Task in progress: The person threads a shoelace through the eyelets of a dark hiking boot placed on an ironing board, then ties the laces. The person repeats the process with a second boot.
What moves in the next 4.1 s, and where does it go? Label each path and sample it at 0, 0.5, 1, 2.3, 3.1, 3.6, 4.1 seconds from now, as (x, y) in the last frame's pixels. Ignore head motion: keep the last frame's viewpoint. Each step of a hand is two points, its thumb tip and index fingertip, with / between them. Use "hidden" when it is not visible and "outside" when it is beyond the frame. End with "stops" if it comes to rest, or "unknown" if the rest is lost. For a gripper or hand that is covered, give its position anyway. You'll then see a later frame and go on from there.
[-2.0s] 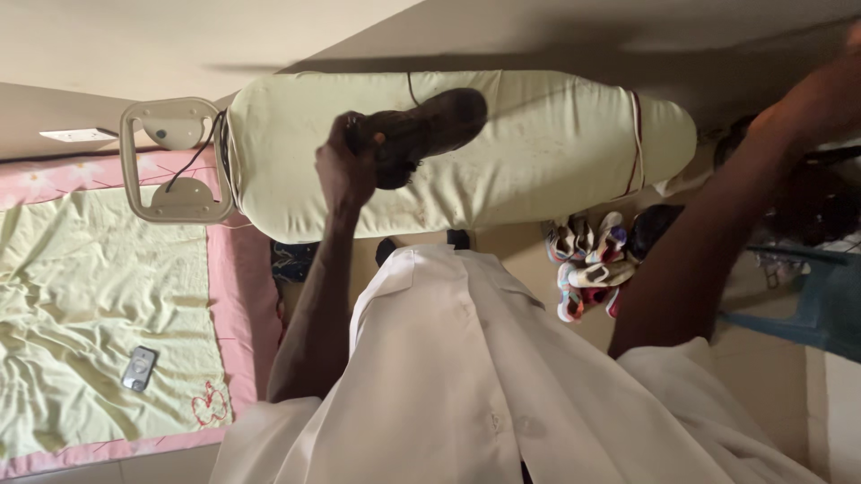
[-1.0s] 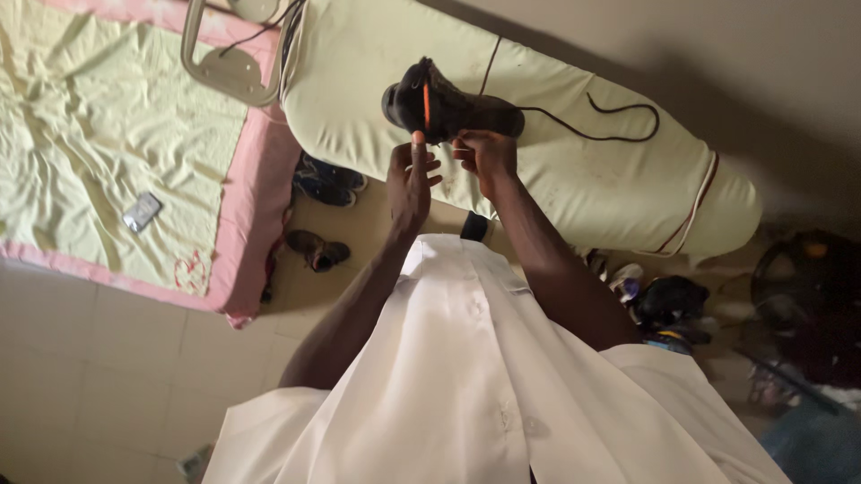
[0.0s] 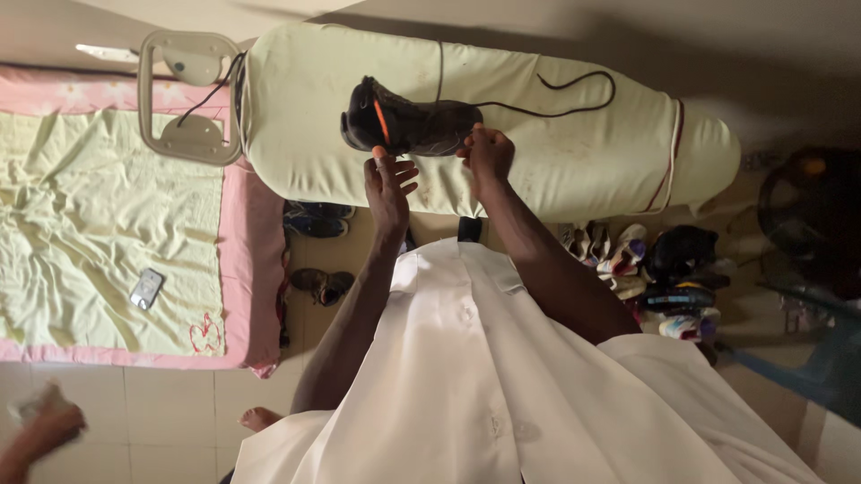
dark shoelace: (558, 110) (564, 111) (562, 111) (547, 113) (541, 112) (538, 114) (558, 119)
right hand: (472, 127)/(467, 134) (425, 143)/(424, 151) (483, 140)/(482, 137) (423, 152)/(432, 156) (442, 164)/(451, 167) (554, 120)/(559, 119) (441, 125)/(443, 137)

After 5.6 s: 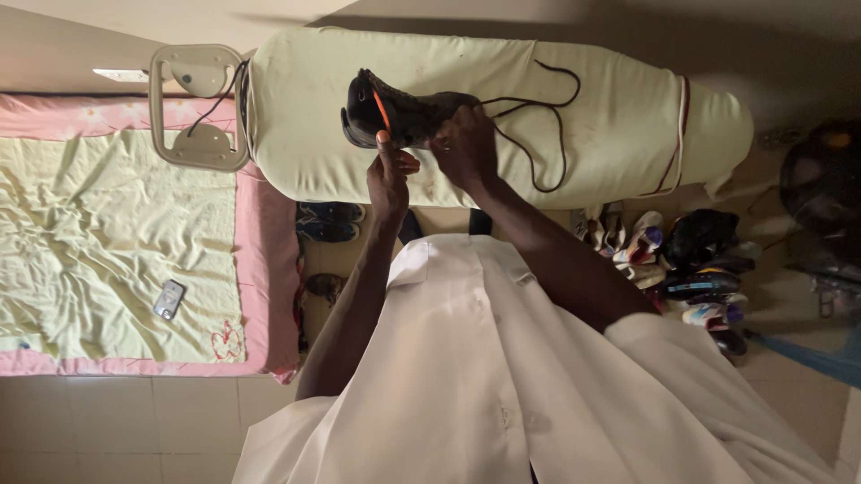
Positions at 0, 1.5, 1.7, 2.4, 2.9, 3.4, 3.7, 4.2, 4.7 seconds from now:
dark hiking boot with orange trim: (408, 116) (436, 112) (437, 113) (386, 120) (404, 118) (406, 128) (417, 129) (418, 127) (425, 131)
dark shoelace: (538, 110) (542, 144) (541, 144) (520, 138) (477, 146) (488, 160) (477, 149) (488, 165) (476, 132)
left hand: (378, 141)/(411, 161) (425, 142)/(401, 120) (425, 139)/(401, 122) (347, 142)/(326, 138) (370, 146)/(355, 145) (380, 151)/(365, 142) (387, 147)/(368, 133) stops
right hand: (435, 144)/(445, 140) (440, 145)/(452, 141) (451, 147)/(458, 150) (571, 112)/(570, 114) (470, 86)/(473, 74) (438, 116)/(440, 110) (455, 89)/(461, 89) (463, 105)/(457, 74) (492, 63)/(493, 50)

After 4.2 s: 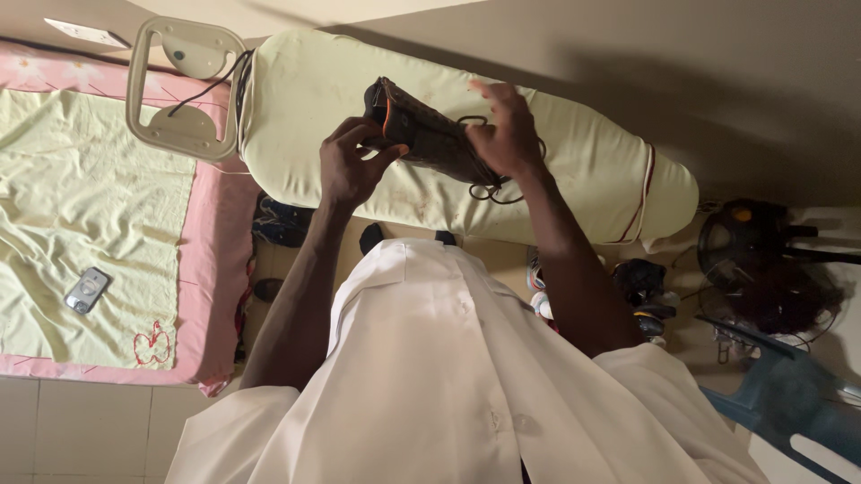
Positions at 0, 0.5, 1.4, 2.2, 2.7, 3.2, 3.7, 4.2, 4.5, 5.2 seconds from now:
dark hiking boot with orange trim: (433, 137) (439, 142) (434, 137) (447, 137) (439, 133) (452, 140) (439, 124) stops
dark shoelace: (490, 186) (483, 152) (474, 178) (498, 124) (531, 137) (523, 128) (528, 131) (526, 130) (523, 133) (522, 136)
right hand: (475, 124)/(476, 95) (510, 92)/(513, 80) (478, 122)/(465, 114) (568, 71)/(569, 72) (473, 130)/(461, 122) (570, 88)/(573, 86) (468, 144)/(467, 144) (441, 127)/(447, 135) (443, 129)/(446, 133) (452, 133)/(450, 143)

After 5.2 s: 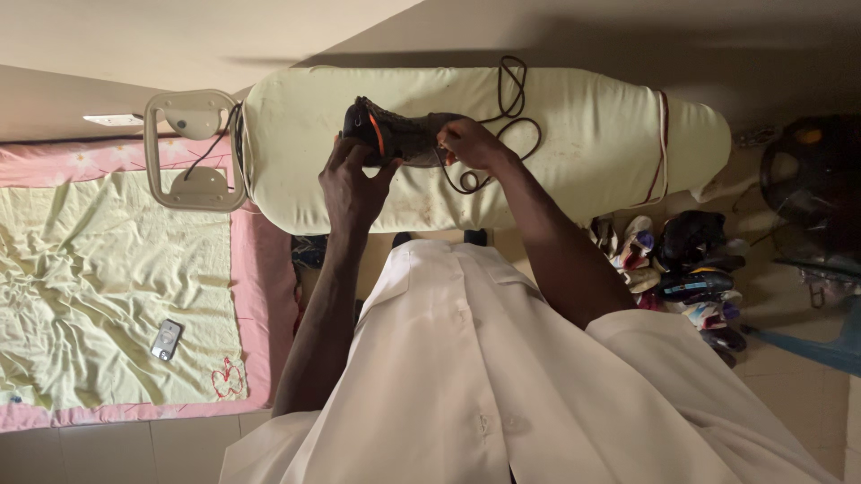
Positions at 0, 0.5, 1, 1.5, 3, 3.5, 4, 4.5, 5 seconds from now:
dark shoelace: (510, 121) (519, 115) (505, 116) (481, 113) (472, 138) (502, 137) (501, 134) (495, 138) (496, 140)
left hand: (396, 162)/(377, 156) (380, 153)/(360, 148) stops
right hand: (439, 137)/(441, 147) (433, 145)/(433, 139) (445, 138)/(446, 137) (466, 136)/(466, 128) (489, 164)/(491, 151) (438, 160)/(442, 152) (443, 158)/(445, 144) (452, 177)/(449, 162) (431, 158)/(434, 149)

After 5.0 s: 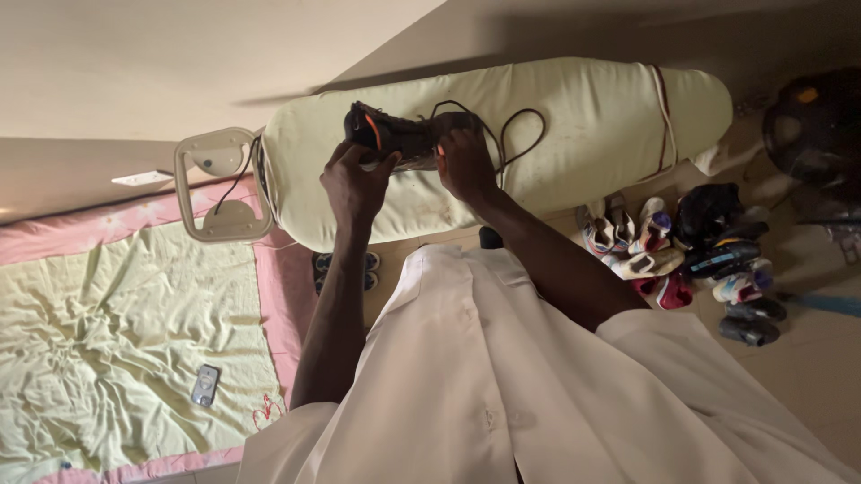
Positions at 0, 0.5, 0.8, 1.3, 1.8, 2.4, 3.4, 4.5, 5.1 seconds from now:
dark hiking boot with orange trim: (409, 138) (409, 143) (411, 147) (409, 147) (408, 147) (412, 146) (410, 150) (412, 151) (414, 157)
dark shoelace: (500, 134) (500, 154) (494, 142) (510, 117) (505, 116) (506, 115) (506, 105) (505, 93) (491, 96)
left hand: (395, 157)/(375, 156) (393, 162)/(372, 158) (396, 167)/(377, 159) (403, 173)/(383, 164) (400, 171)/(380, 162) (403, 170)/(383, 161) (401, 173)/(383, 169) stops
right hand: (439, 161)/(442, 152) (594, 95)/(602, 100) (562, 67)/(576, 53) (432, 120)/(436, 122) (421, 134)/(429, 134) (430, 129)/(435, 127) (427, 133)/(431, 133) (448, 101)/(450, 103) (449, 111)/(446, 111)

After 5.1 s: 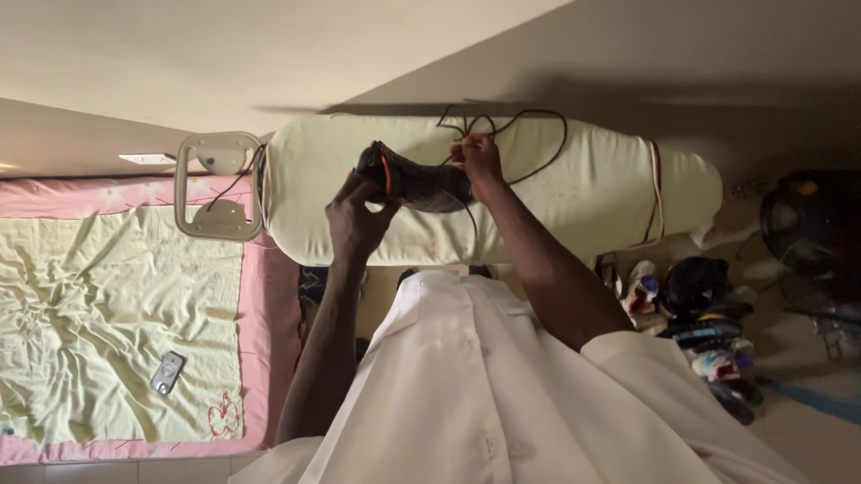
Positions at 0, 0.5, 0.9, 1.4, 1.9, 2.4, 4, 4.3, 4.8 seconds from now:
dark hiking boot with orange trim: (416, 181) (415, 179) (412, 179) (415, 179) (416, 179) (428, 182) (454, 242) stops
dark shoelace: (500, 134) (506, 131) (501, 135) (501, 135) (499, 133) (482, 132) (310, 252) (283, 216) (240, 228)
left hand: (400, 198)/(383, 191) (402, 200)/(383, 193) (403, 201)/(385, 191) (402, 201)/(385, 191) (402, 202)/(386, 193) (407, 206)/(390, 196) (227, 225)/(225, 221) (255, 266)/(259, 268) (160, 370)/(169, 363)
right hand: (459, 142)/(456, 141) (460, 138)/(460, 136) (440, 159)/(443, 157) (437, 168)/(439, 164) (435, 162)/(436, 154) (459, 87)/(453, 78) (322, 202)/(303, 159) (297, 137)/(298, 147) (242, 155)/(248, 159)

